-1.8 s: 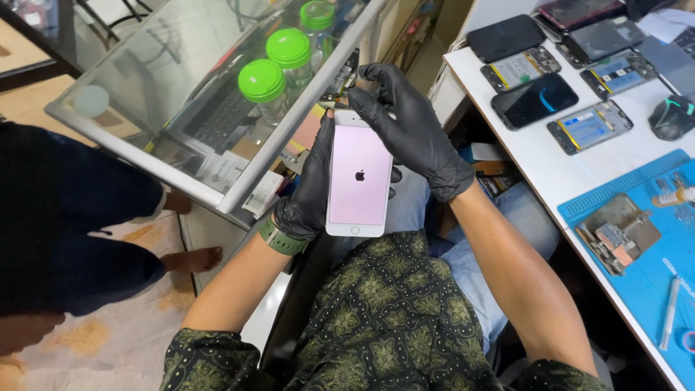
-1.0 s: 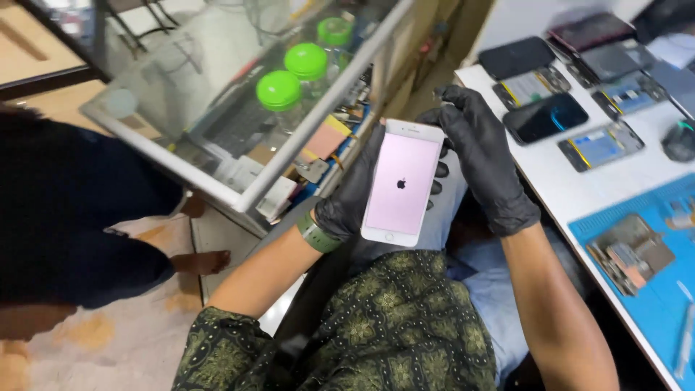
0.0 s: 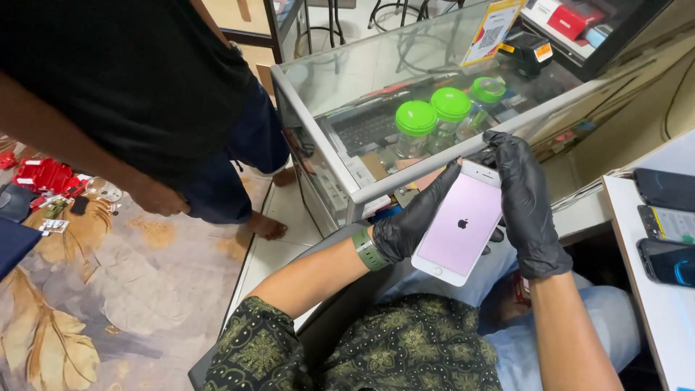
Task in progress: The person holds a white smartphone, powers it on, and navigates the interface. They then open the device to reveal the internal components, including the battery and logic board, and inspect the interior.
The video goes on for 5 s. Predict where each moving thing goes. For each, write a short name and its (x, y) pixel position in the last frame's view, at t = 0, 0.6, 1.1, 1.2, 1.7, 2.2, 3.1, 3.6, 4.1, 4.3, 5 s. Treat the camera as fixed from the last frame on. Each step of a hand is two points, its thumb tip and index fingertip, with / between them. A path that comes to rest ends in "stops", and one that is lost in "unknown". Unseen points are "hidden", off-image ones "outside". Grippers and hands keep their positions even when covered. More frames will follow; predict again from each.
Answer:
white smartphone: (462, 224) (455, 200) (459, 189) (467, 185) (525, 200) (552, 194) (479, 176) (453, 170) (503, 157) (560, 185) (529, 215)
left hand: (465, 158)/(503, 188) (444, 140)/(501, 173) (444, 127)/(505, 153) (451, 126)/(511, 155) (525, 134)/(580, 176) (548, 128)/(613, 173) (474, 140)/(512, 151) (447, 154)/(473, 147) (490, 104)/(541, 132) (553, 126)/(611, 161) (520, 161)/(541, 170)
right hand: (502, 143)/(486, 135) (565, 308)/(552, 310) outside outside outside outside outside outside/(512, 384) (510, 381)/(523, 354) (555, 308)/(584, 285) (535, 280)/(557, 250)

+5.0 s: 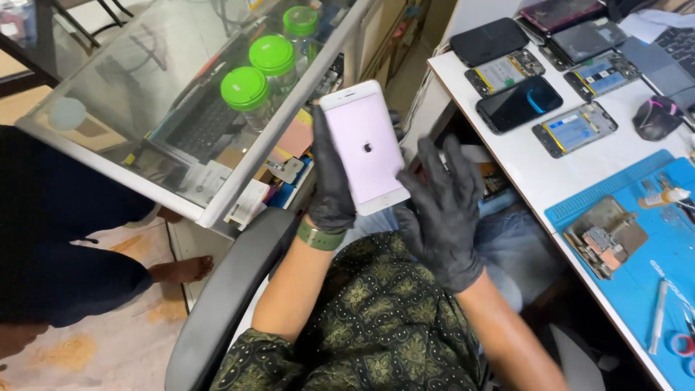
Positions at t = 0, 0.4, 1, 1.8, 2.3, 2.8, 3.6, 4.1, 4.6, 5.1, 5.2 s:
white smartphone: (366, 147) (328, 173) (366, 195) (365, 189) (362, 189) stops
left hand: (320, 103)/(357, 94) (296, 154)/(330, 141) (335, 174)/(365, 168) (337, 170)/(368, 162) (330, 174)/(362, 162) (332, 175)/(364, 163) (335, 173)/(364, 164) (329, 175)/(360, 164) stops
right hand: (397, 206)/(400, 169) (412, 238)/(414, 237) (409, 241)/(411, 236) (409, 240)/(411, 235) (410, 240)/(412, 234) (409, 241)/(412, 237) (411, 241)/(410, 235) (410, 240)/(409, 234) (411, 240)/(413, 237) (494, 192)/(459, 176) (508, 188)/(469, 169)

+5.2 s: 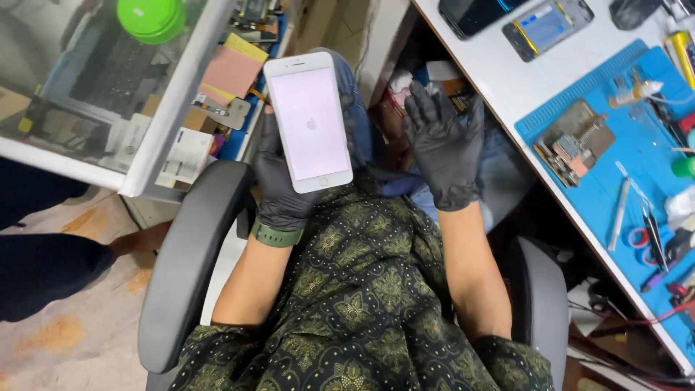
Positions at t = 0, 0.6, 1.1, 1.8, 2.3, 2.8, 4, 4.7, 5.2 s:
left hand: (267, 112)/(302, 96) (262, 112)/(312, 85) (269, 111)/(314, 95) (276, 113)/(313, 94) (279, 115)/(313, 97) (280, 116)/(312, 101) (266, 111)/(296, 92) (273, 111)/(305, 88) (278, 116)/(307, 100)
right hand: (477, 104)/(433, 86) (378, 106)/(390, 70) (335, 173)/(369, 104) (348, 148)/(360, 104) (347, 145)/(359, 110) (333, 155)/(357, 108) (316, 174)/(342, 116) (348, 141)/(358, 106) (340, 147)/(350, 108)

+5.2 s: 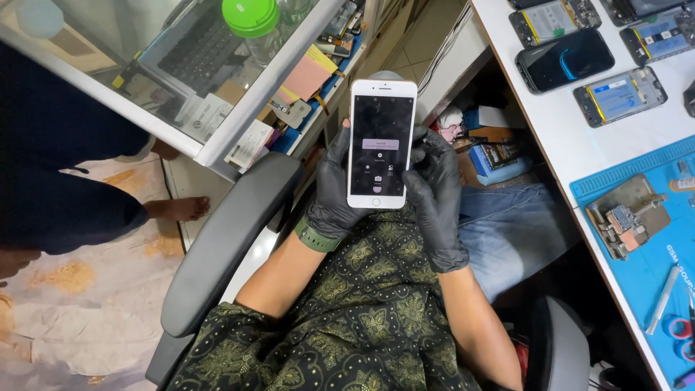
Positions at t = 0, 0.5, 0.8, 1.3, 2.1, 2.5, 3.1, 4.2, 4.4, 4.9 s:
left hand: (347, 126)/(378, 117) (347, 127)/(373, 119) (345, 121)/(380, 112) (341, 127)/(366, 118) (351, 128)/(380, 121) (352, 135)/(380, 125) (348, 122)/(383, 119) (353, 117)/(381, 127) (352, 118)/(385, 128) (353, 110)/(398, 123)
right hand: (405, 167)/(420, 133) (389, 156)/(418, 125) (422, 155)/(436, 124) (392, 160)/(423, 105) (403, 148)/(428, 98) (390, 159)/(420, 103) (409, 174)/(430, 112) (397, 180)/(416, 121) (406, 177)/(422, 111) (381, 174)/(421, 109)

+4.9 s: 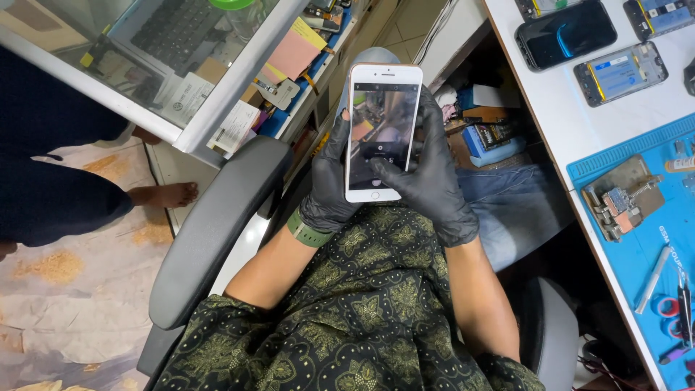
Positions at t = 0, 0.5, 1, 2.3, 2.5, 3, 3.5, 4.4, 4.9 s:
white smartphone: (381, 134) (382, 133) (396, 146) (373, 135) (374, 136) (378, 134) (420, 128) (460, 151) (432, 142)
left hand: (345, 88)/(393, 103) (349, 101)/(385, 106) (357, 120)/(382, 120) (334, 104)/(373, 100) (338, 106)/(376, 103) (348, 103)/(388, 98) (396, 88)/(447, 85) (433, 112)/(474, 118) (397, 108)/(437, 111)
right hand: (375, 158)/(418, 87) (390, 146)/(422, 81) (414, 118)/(430, 77) (410, 179)/(411, 172) (409, 181)/(412, 174) (417, 184)/(419, 173) (441, 204)/(447, 197) (500, 155)/(568, 125) (471, 154)/(513, 109)

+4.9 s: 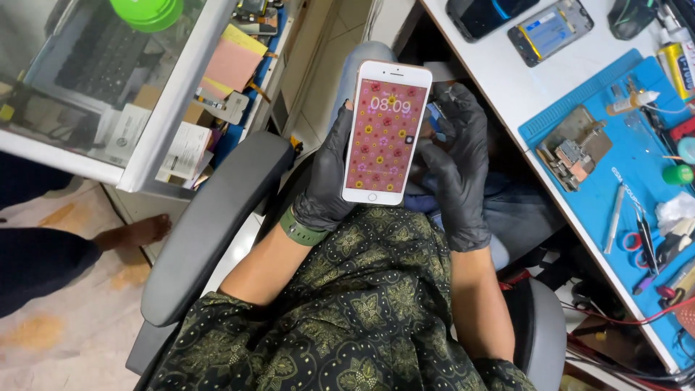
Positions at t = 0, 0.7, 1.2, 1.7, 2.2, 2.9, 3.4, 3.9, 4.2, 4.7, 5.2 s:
white smartphone: (384, 134) (373, 130) (372, 129) (372, 130) (370, 128) (321, 105) (329, 132) (324, 128) (324, 130) (323, 124) (318, 125)
left hand: (343, 107)/(383, 102) (331, 104)/(372, 96) (334, 106)/(372, 97) (339, 107)/(373, 89) (330, 99)/(366, 86) (276, 89)/(321, 62) (284, 123)/(297, 99) (294, 125)/(314, 108) (292, 120)/(321, 105) (334, 147)/(323, 127) (353, 134)/(323, 107)
right hand: (420, 140)/(450, 89) (386, 142)/(421, 83) (377, 136)/(413, 74) (396, 128)/(421, 80) (399, 126)/(418, 84) (397, 184)/(399, 178) (338, 201)/(376, 136) (332, 198)/(361, 141) (350, 191)/(375, 138) (381, 187)/(376, 147) (370, 192)/(377, 149)

